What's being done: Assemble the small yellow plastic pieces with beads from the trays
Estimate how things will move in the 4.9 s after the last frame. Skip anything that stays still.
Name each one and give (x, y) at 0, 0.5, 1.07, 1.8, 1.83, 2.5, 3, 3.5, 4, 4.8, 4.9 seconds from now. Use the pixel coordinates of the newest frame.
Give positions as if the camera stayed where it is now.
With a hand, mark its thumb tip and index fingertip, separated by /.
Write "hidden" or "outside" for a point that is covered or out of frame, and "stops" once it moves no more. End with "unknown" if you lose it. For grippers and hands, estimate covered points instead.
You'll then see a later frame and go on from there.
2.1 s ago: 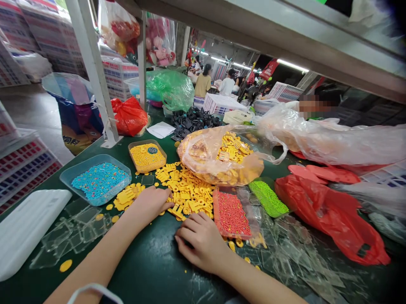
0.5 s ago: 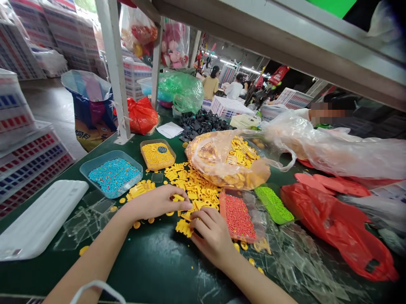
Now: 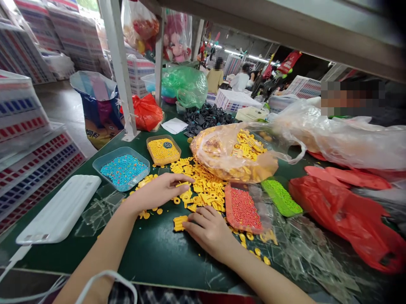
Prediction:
yellow slotted plastic base: (180, 224) (183, 229) (176, 234) (179, 226) (179, 225) (180, 231) (183, 227) (185, 222) (185, 219) (191, 215) (191, 216)
yellow plastic ring handle: (182, 185) (173, 192) (173, 210) (176, 211) (176, 211) (172, 222) (172, 224) (174, 219) (175, 218) (185, 215) (185, 216)
left hand: (192, 187)/(193, 185) (182, 196)/(180, 196) (181, 213)/(184, 215) (181, 215)/(184, 216) (181, 215)/(183, 216) (189, 228)/(180, 229) (144, 167)/(145, 167) (145, 171)/(141, 173) (191, 199)/(186, 203) (197, 210)/(198, 210) (197, 212)/(200, 208)
right hand: (186, 226)/(184, 226) (185, 234)/(187, 237) (172, 250)/(177, 237) (183, 230)/(184, 225) (185, 228)/(184, 224) (188, 231)/(183, 224) (188, 230)/(186, 220) (186, 229)/(189, 219) (187, 225)/(192, 215) (188, 221)/(193, 211) (188, 221)/(193, 212)

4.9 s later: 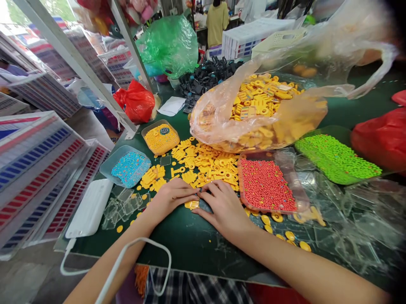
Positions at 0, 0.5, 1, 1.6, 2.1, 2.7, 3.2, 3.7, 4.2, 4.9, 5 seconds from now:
yellow slotted plastic base: (193, 203) (190, 205) (190, 206) (190, 206) (191, 208) (191, 208) (190, 212) (190, 215) (191, 213) (191, 202) (191, 200)
yellow plastic ring handle: (187, 204) (178, 204) (178, 205) (178, 205) (184, 208) (179, 206) (178, 210) (179, 214) (178, 207) (178, 198) (177, 195)
left hand: (196, 200)/(203, 193) (187, 191)/(190, 178) (193, 188)/(193, 184) (192, 187)/(191, 180) (194, 201)/(199, 186) (193, 200)/(198, 182) (138, 162)/(137, 158) (202, 197)/(199, 197) (196, 205)/(193, 208) (189, 199)/(190, 190) (190, 195)/(190, 187)
right hand: (192, 209)/(198, 198) (192, 214)/(195, 200) (191, 215)/(195, 201) (191, 215)/(196, 201) (191, 214)/(198, 202) (191, 216)/(197, 201) (190, 222)/(197, 209) (194, 223)/(198, 212) (194, 220)/(200, 210) (191, 207)/(195, 196) (191, 204)/(195, 195)

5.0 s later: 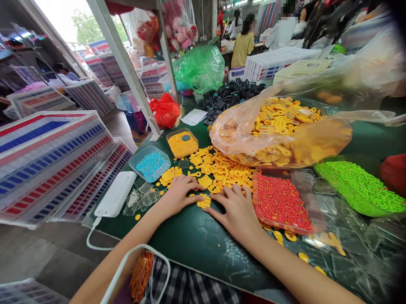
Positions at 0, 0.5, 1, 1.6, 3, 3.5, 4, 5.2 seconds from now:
left hand: (204, 198)/(204, 190) (186, 145)/(188, 146) (191, 151)/(187, 151) (212, 188)/(209, 191) (185, 144)/(183, 147) (298, 208)/(296, 206) (293, 212)/(286, 211) (210, 202)/(213, 202)
right hand: (204, 206)/(209, 198) (205, 206)/(211, 194) (207, 205)/(213, 194) (207, 206)/(211, 196) (206, 207)/(211, 190) (198, 238)/(202, 230) (201, 240)/(209, 236) (204, 238)/(213, 245)

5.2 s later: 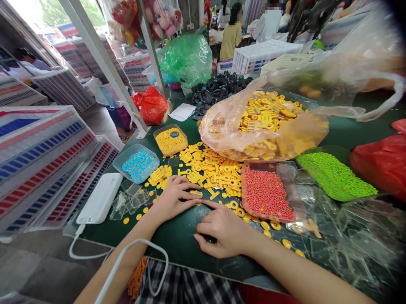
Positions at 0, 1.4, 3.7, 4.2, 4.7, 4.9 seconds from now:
left hand: (200, 200)/(204, 200) (199, 200)/(203, 198) (363, 190)/(356, 187) (202, 189)/(200, 191) (200, 199)/(201, 201) (200, 198)/(202, 199)
right hand: (195, 237)/(204, 242) (194, 237)/(204, 242) (181, 261)/(195, 246) (194, 246)/(204, 249) (196, 237)/(205, 244) (196, 238)/(205, 244)

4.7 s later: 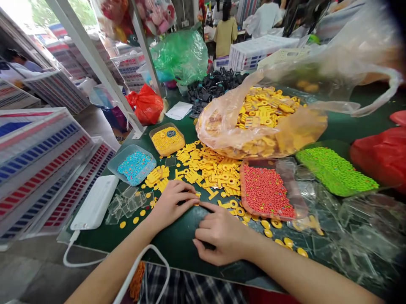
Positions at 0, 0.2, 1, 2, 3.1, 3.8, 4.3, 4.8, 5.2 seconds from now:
yellow slotted plastic base: (195, 198) (195, 195) (194, 197) (180, 209) (182, 203) (191, 199) (192, 199) (192, 198) (237, 158)
yellow plastic ring handle: hidden hidden hidden hidden (172, 201) (180, 197) (180, 196) (180, 198) (216, 155)
clear plastic cover: hidden hidden hidden (335, 225) (190, 206) (193, 199) (192, 199) (192, 198) (237, 158)
left hand: (198, 199)/(200, 202) (198, 198)/(201, 200) (196, 204)/(200, 201) (180, 211)/(177, 217) (187, 211)/(193, 201) (191, 205)/(194, 188) (190, 204)/(195, 187) (190, 206)/(192, 188) (186, 205)/(185, 185)
right hand: (195, 240)/(205, 247) (195, 241)/(205, 246) (196, 239)/(206, 247) (312, 213)/(319, 219) (184, 216)/(195, 221) (192, 208)/(197, 192) (195, 205)/(197, 195) (195, 203)/(193, 195) (238, 145)/(235, 144)

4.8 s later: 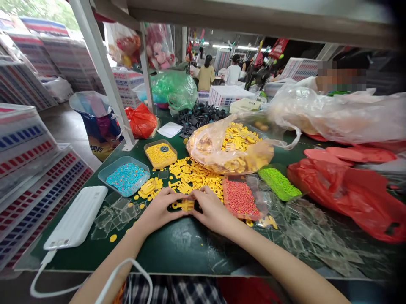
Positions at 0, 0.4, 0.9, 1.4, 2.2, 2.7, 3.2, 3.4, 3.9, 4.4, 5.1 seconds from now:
yellow slotted plastic base: (188, 205) (227, 170) hidden hidden hidden hidden hidden hidden hidden hidden hidden
yellow plastic ring handle: (177, 205) (212, 168) hidden hidden hidden hidden hidden hidden hidden hidden hidden
clear plastic cover: (188, 205) (227, 170) hidden hidden hidden hidden hidden hidden hidden hidden hidden
yellow slotted plastic base: hidden hidden hidden hidden hidden (214, 180) (194, 204) (182, 218) stops
yellow plastic ring handle: hidden hidden hidden hidden (184, 218) (177, 230) (190, 201) (202, 206) (189, 193) (174, 209) hidden
left hand: (186, 212)/(188, 197) (186, 209)/(185, 191) (176, 198)/(180, 195) (195, 184)/(199, 183) (216, 180)/(216, 176) (218, 183)/(219, 176) (192, 175)/(191, 171) (193, 213)/(193, 212) (192, 195)/(191, 196) (187, 208)/(183, 215) (196, 217)/(186, 209)
right hand: (190, 209)/(189, 202) (229, 162)/(225, 161) (213, 174)/(212, 174) (211, 191)/(209, 192) (194, 213)/(193, 217) (188, 226)/(187, 229) (199, 201)/(197, 205) (201, 193)/(201, 197) (195, 198)/(194, 200) (186, 229)/(190, 215) (186, 222)/(193, 219)

